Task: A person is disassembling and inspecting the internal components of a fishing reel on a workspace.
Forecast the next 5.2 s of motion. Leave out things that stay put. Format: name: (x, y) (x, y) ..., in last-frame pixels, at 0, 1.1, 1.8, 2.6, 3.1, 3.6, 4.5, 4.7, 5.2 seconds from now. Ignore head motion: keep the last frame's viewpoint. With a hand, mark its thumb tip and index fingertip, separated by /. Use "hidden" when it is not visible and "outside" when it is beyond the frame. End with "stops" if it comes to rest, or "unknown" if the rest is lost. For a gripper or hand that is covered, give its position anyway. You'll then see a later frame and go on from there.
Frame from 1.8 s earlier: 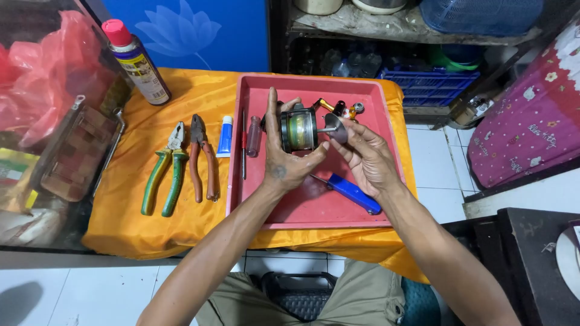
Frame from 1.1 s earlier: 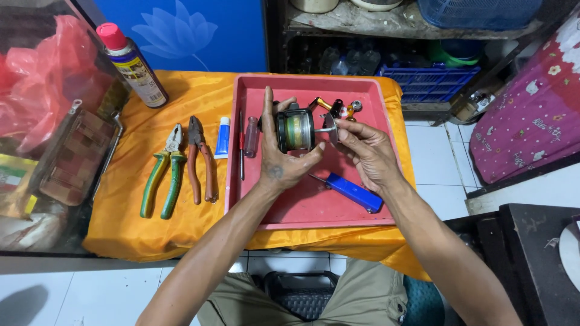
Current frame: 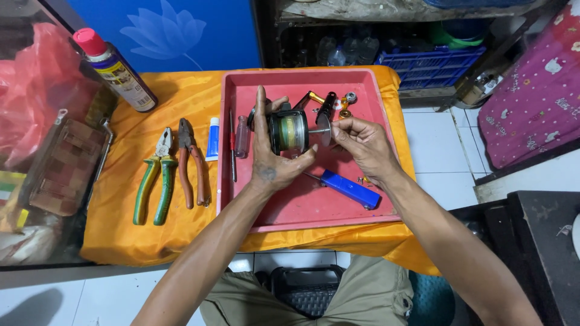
black fishing reel frame: (286, 127) (289, 128) (292, 130) (297, 136) (297, 134) (293, 129) (288, 129) (291, 131) (294, 131)
spool with green fishing line: (290, 132) (292, 133) (297, 135) (303, 140) (301, 138) (295, 134) (290, 135) (294, 136) (296, 136)
round metal drag disc: (324, 130) (328, 134) (330, 133) (334, 138) (333, 137) (325, 137) (308, 138) (311, 139) hidden
left hand: (312, 146)/(256, 88) (315, 148)/(261, 88) (318, 148)/(262, 90) (323, 153)/(274, 92) (322, 153)/(274, 90) (322, 154)/(275, 91) (318, 156)/(276, 91) (321, 158)/(274, 89) (321, 155)/(270, 87)
right hand: (333, 130)/(330, 126) (331, 130)/(332, 128) (338, 125)/(332, 133) (340, 121)/(332, 146) (335, 118)/(331, 150) (331, 128)/(330, 144) (314, 142)/(312, 134) (315, 144)/(316, 137) (320, 146)/(320, 139)

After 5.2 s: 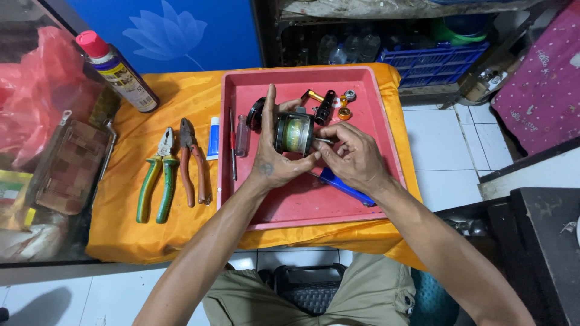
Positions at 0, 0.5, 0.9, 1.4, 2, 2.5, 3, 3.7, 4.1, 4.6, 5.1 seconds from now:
black fishing reel frame: (293, 129) (295, 130) (295, 129) (295, 124) (296, 123) (299, 123) (308, 134) (298, 125) (301, 127) (298, 136) (299, 138)
spool with green fishing line: (295, 134) (297, 137) (296, 134) (297, 128) (296, 124) (299, 128) (309, 140) (298, 128) (300, 130) (300, 140) (301, 142)
left hand: (319, 153)/(268, 85) (319, 153)/(268, 84) (316, 154)/(269, 88) (323, 148)/(293, 95) (312, 145)/(286, 96) (316, 147)/(294, 99) (318, 155)/(308, 109) (314, 146)/(293, 98) (331, 163)/(272, 89) (333, 171)/(291, 99) (330, 167)/(295, 105)
right hand: (318, 144)/(318, 136) (318, 147)/(320, 143) (320, 141)/(318, 147) (324, 141)/(314, 150) (322, 146)/(318, 140) (320, 153)/(324, 139) (304, 176)/(329, 112) (326, 146)/(321, 119) (325, 144)/(320, 118) (327, 146)/(319, 136) (326, 149)/(318, 136)

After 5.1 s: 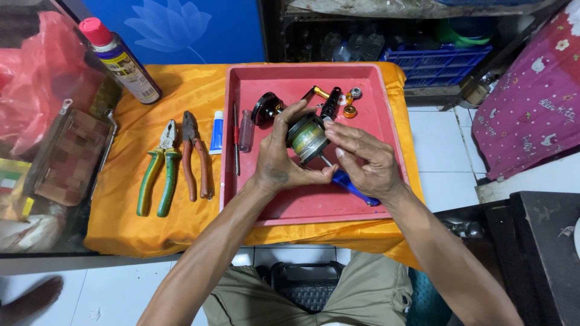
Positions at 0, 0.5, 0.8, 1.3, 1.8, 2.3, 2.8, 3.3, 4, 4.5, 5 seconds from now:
black fishing reel frame: (306, 135) (309, 136) (308, 132) (307, 130) (303, 120) (312, 117) (313, 118) (315, 118) (314, 123) (311, 129) (312, 128)
spool with green fishing line: (308, 139) (312, 141) (310, 137) (307, 135) (304, 124) (314, 122) (315, 122) (317, 122) (317, 127) (312, 135) (314, 134)
left hand: (337, 166)/(303, 102) (339, 164)/(287, 94) (338, 161)/(284, 88) (333, 159)/(274, 89) (330, 139)/(262, 84) (316, 148)/(291, 92) (313, 124)/(301, 92) (315, 145)/(303, 94) (322, 151)/(307, 101) (303, 129)/(307, 99) (311, 137)/(313, 95)
right hand: (333, 147)/(325, 134) (321, 174)/(341, 118) (313, 193)/(326, 134) (328, 153)/(344, 122) (328, 140)/(324, 148) (342, 120)/(334, 142) (341, 125)/(334, 142) (342, 122)/(335, 144) (342, 127)/(337, 147) (335, 137)/(333, 148) (336, 139)/(334, 142)

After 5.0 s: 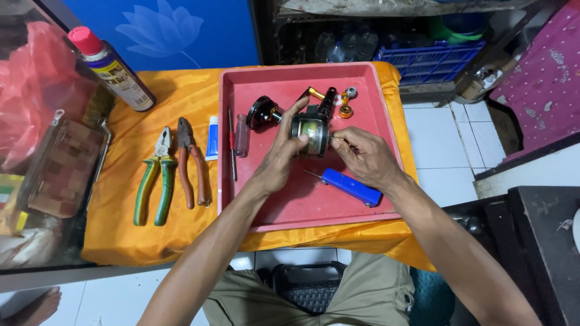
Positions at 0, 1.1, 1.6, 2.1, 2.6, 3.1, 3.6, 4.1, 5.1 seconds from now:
left hand: (308, 141)/(308, 98) (295, 141)/(298, 97) (308, 143)/(307, 95) (308, 147)/(306, 97) (312, 148)/(307, 91) (312, 146)/(306, 95) (311, 154)/(303, 95) (312, 163)/(301, 93) (315, 166)/(300, 95)
right hand: (333, 141)/(331, 145) (335, 143)/(332, 139) (336, 143)/(331, 156) (330, 148)/(330, 156) (332, 145)/(330, 160) (329, 145)/(326, 159) stops

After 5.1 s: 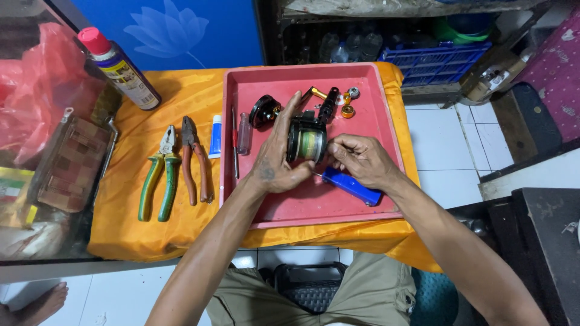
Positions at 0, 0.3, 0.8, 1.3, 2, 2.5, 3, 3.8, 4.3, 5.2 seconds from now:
black fishing reel frame: (305, 137) (304, 136) (304, 136) (305, 135) (301, 134) (293, 135) (289, 134) (286, 131) (284, 125) (292, 138)
spool with green fishing line: (309, 144) (307, 141) (307, 142) (308, 140) (310, 140) (310, 141) (312, 139) (313, 139) (318, 135) (338, 115)
left hand: (314, 165)/(300, 94) (307, 145)/(299, 97) (314, 153)/(298, 94) (308, 142)/(286, 91) (296, 132)/(288, 89) (280, 183)/(278, 88) (291, 185)/(276, 89) (296, 161)/(269, 88) (271, 135)/(256, 82) (280, 112)/(294, 108)
right hand: (330, 146)/(327, 155) (329, 147)/(325, 156) (327, 147)/(325, 157) (329, 145)/(328, 157) (328, 143)/(326, 157) (330, 142)/(324, 158) (330, 143)/(320, 153) (329, 144)/(319, 154) (335, 140)/(318, 143) (356, 128)/(340, 124)

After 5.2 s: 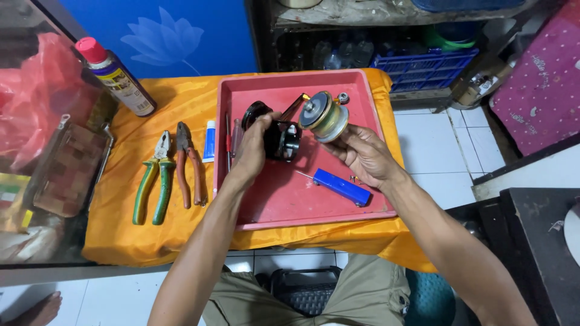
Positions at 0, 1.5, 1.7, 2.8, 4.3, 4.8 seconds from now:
black fishing reel frame: (281, 140) (293, 155) stops
spool with green fishing line: (325, 118) (323, 116) (324, 116) (320, 119) (315, 126) (315, 126)
left hand: (269, 116)/(283, 112) (299, 120)/(299, 95) (302, 118)/(303, 97) (300, 119)/(299, 102) (290, 116)/(298, 107) (288, 117)/(298, 107)
right hand: (342, 130)/(327, 126) (339, 126)/(325, 124) (339, 126)/(324, 125) (335, 128)/(326, 137) (335, 134)/(325, 144) (334, 136)/(324, 144)

